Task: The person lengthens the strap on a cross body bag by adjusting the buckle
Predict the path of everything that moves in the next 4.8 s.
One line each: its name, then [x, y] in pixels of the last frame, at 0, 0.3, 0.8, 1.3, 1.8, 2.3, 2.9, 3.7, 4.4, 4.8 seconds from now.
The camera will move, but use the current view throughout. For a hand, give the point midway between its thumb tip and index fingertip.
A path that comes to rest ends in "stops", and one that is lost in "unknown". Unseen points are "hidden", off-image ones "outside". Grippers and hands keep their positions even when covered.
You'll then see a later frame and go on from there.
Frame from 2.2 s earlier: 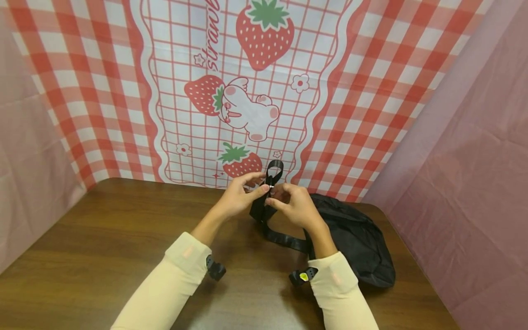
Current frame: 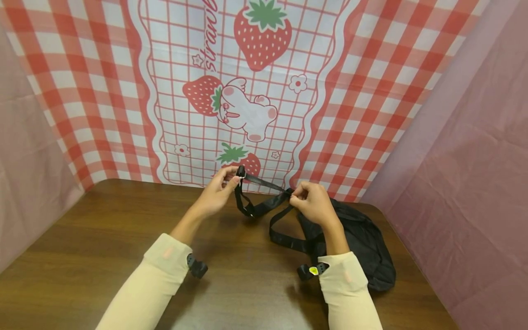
left hand: [245, 173] [240, 171] [248, 174] [265, 182] [270, 188] [262, 198] stops
right hand: [297, 198] [300, 197] [291, 193] [275, 189] [273, 191] [274, 193] [271, 197] [273, 195] [273, 193] [276, 190]

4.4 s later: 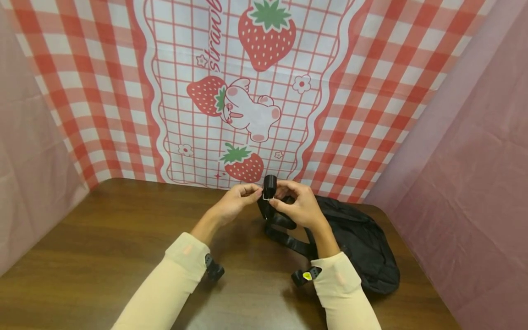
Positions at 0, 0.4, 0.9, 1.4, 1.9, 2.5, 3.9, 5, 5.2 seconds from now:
left hand: [269, 194] [268, 195] [268, 191] [271, 188] [270, 184] [266, 183] [235, 181] [208, 203] [204, 206]
right hand: [276, 193] [279, 190] [275, 193] [279, 190] [275, 194] [278, 199] [281, 203] [220, 237] [210, 242]

